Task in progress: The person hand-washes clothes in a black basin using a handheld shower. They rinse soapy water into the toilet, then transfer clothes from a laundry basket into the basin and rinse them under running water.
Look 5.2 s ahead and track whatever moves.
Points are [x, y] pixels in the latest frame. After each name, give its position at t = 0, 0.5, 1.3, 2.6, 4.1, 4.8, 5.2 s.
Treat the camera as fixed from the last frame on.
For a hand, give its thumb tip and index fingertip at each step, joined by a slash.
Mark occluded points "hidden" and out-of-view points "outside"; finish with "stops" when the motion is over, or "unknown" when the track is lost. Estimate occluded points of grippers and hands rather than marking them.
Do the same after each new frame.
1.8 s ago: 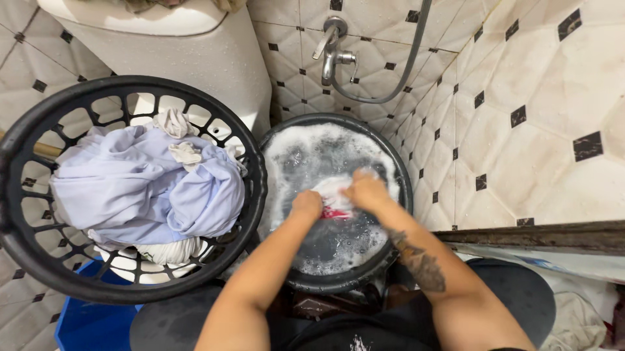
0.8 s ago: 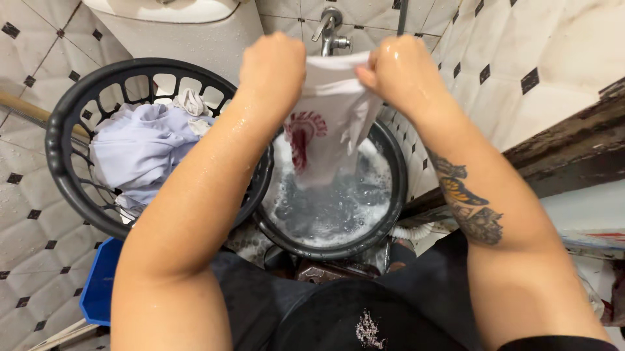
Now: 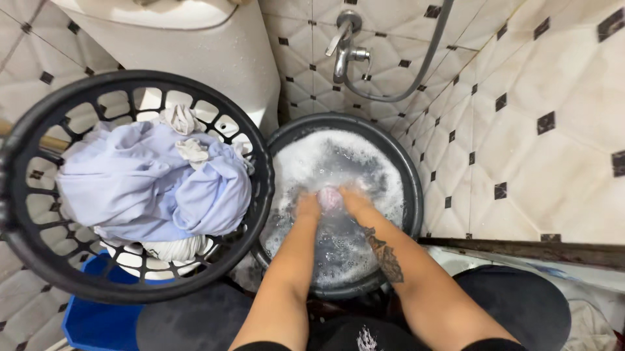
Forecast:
black laundry basket: [135, 185] [135, 185] [135, 185] [135, 185] [135, 185] [113, 202] outside
white cloth with red print: [331, 199] [338, 198] [335, 175] [379, 176] [219, 110] outside outside
left hand: [314, 194]/[312, 195] [313, 190]/[312, 188] [309, 156]/[311, 153] [367, 171]/[378, 149] [179, 183]/[156, 170] [54, 312]/outside outside
right hand: [339, 187]/[347, 185] [365, 192]/[365, 191] [370, 157]/[359, 151] [394, 147]/[369, 152] [276, 128]/[276, 114] [230, 160]/[218, 139] [72, 170]/[69, 161]

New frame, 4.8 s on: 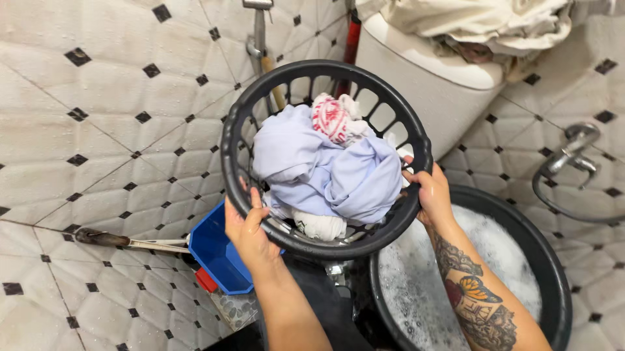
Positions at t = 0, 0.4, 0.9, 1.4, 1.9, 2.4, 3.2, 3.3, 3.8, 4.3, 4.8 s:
black plastic basin: [469, 278] [469, 278] [469, 278] [452, 260] [449, 266] [469, 275] [460, 269] [460, 267] [450, 243] [435, 223] [464, 268]
black laundry basket: [326, 160] [222, 152] [238, 133] [227, 133] stops
left hand: [265, 209]/[239, 178] [170, 223]/[140, 206] [191, 221]/[178, 219] [370, 272]/[365, 266] [362, 259]/[360, 249] [337, 223]/[346, 226] [307, 207]/[321, 209] [305, 209]/[319, 208] [305, 206]/[320, 204] [310, 206]/[326, 209] [365, 231]/[363, 218]
right hand: [416, 179]/[414, 159] [313, 124]/[309, 117] [411, 166]/[410, 164] [514, 257]/[535, 255] [524, 273]/[539, 293] [590, 291]/[575, 306] [593, 300]/[578, 300] [594, 293]/[575, 290] [575, 233]/[551, 219] [528, 171]/[511, 160] [544, 311]/[545, 306]

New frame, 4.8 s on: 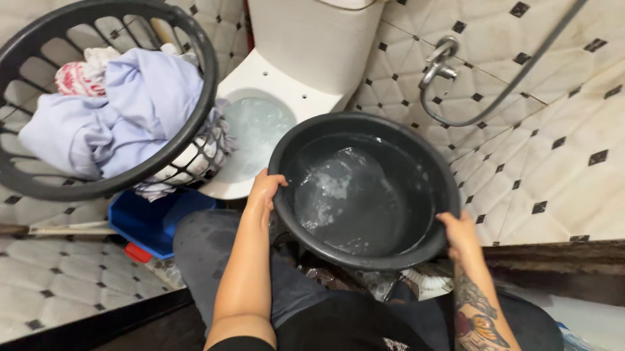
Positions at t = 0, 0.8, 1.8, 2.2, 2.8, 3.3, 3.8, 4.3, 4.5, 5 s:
black plastic basin: [363, 190] [361, 172] [364, 175] [364, 174] [369, 182] [372, 172] [334, 141] [298, 94] [294, 95] [375, 161]
left hand: [284, 182]/[282, 171] [314, 169]/[310, 154] [322, 164]/[317, 155] [314, 165]/[310, 156] [307, 168]/[301, 159] [267, 168]/[266, 161] [262, 173]/[270, 165] [266, 161]/[270, 152] [277, 166]/[281, 156] [305, 187]/[313, 176]
right hand: [440, 213]/[443, 209] [364, 213]/[367, 213] [313, 241]/[310, 239] [390, 216]/[387, 209] [432, 208]/[438, 214] [456, 187]/[461, 166] [335, 116]/[355, 66] [204, 39]/outside [188, 55]/outside [340, 118]/[388, 74]

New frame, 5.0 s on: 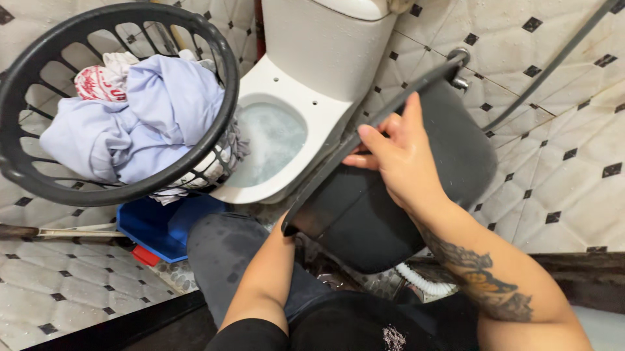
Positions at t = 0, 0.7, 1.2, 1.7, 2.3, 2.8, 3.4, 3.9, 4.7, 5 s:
black plastic basin: [391, 171] [395, 190] [387, 174] stops
black laundry basket: [119, 104] [119, 104] [119, 104] [119, 104] [119, 104] [119, 104] [119, 104] [131, 112] [120, 105] [122, 114]
small pale sock: hidden hidden hidden hidden hidden hidden hidden [244, 167] [369, 168] [364, 202]
left hand: [315, 192]/[323, 182] [313, 185]/[303, 164] [330, 195]/[316, 174] [399, 161]/[399, 156] [388, 152]/[390, 151] [389, 178]/[382, 172] [227, 174]/[225, 162] [186, 156]/[184, 116] [223, 141]/[212, 128] [199, 178]/[194, 158]
right hand: [367, 129]/[413, 89] [452, 241]/[463, 226] [423, 202]/[446, 189] [438, 86]/[460, 62] [451, 83]/[456, 72] [382, 177]/[378, 172] [328, 149]/[327, 147] [241, 159]/[241, 158] [375, 156]/[383, 159] [277, 139]/[274, 132]

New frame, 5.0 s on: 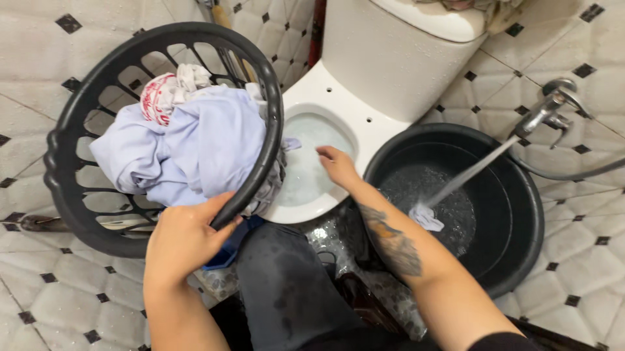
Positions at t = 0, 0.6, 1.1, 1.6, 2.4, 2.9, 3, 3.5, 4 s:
black laundry basket: [165, 139] [162, 140] [167, 143] [172, 140] [156, 144] [170, 134] [164, 137] [175, 135] [256, 132]
lavender garment: [220, 141] [220, 141] [220, 141] [220, 141] [220, 141] [220, 141] [204, 134] [249, 131] [316, 134]
small grey-lavender sock: [290, 145] [292, 166] [295, 169] [297, 175] [410, 227] [404, 232] [402, 233] [395, 237] [395, 237]
left hand: [240, 219]/[236, 195] [224, 221]/[225, 199] [275, 191]/[247, 187] [246, 198]/[222, 196] [247, 178]/[229, 186] [275, 129]/[271, 129] [248, 130]/[249, 110] [227, 118]/[238, 102] [291, 112]/[305, 95]
right hand: [321, 158]/[318, 149] [292, 169]/[296, 170] [298, 168]/[299, 160] [306, 174]/[306, 177] [400, 196]/[402, 178] [279, 117]/[284, 85] [276, 121]/[272, 103] [288, 182]/[293, 150] [377, 164]/[365, 158]

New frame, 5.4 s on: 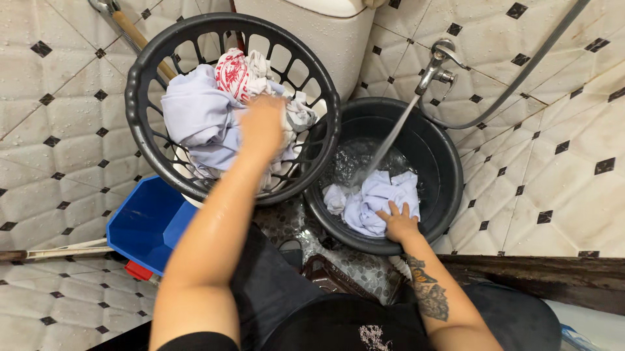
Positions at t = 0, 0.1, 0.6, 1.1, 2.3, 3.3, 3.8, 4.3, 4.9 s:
white cloth with red print: [234, 74] [234, 74] [234, 74] [234, 74] [234, 74] [407, 201] [400, 204] hidden hidden
lavender garment: [383, 200] [383, 198] [370, 210] [370, 210] [370, 210] [370, 210] [370, 210] hidden hidden
large lavender garment: [200, 115] [205, 119] [284, 79] [347, 182] [376, 196] [362, 187] stops
pinkish-white garment: hidden hidden hidden [253, 109] [253, 109] [247, 102] [410, 145] [405, 203] [413, 192]
cream garment: hidden hidden hidden [244, 93] [244, 93] [244, 93] [244, 93] [257, 103] [339, 92]
left hand: [274, 121]/[282, 100] [227, 108]/[214, 71] [271, 112]/[266, 67] [424, 207]/[406, 168] [368, 203]/[374, 197] [281, 132]/[252, 94] [385, 184]/[374, 141] [266, 120]/[241, 83] [338, 94]/[339, 72]
right hand: [391, 231]/[378, 212] [385, 231]/[377, 209] [388, 161]/[387, 133] [422, 193]/[433, 171] [392, 214]/[389, 203] [378, 217]/[387, 198] [428, 167]/[447, 143] [413, 207]/[407, 194] [372, 170]/[399, 131]

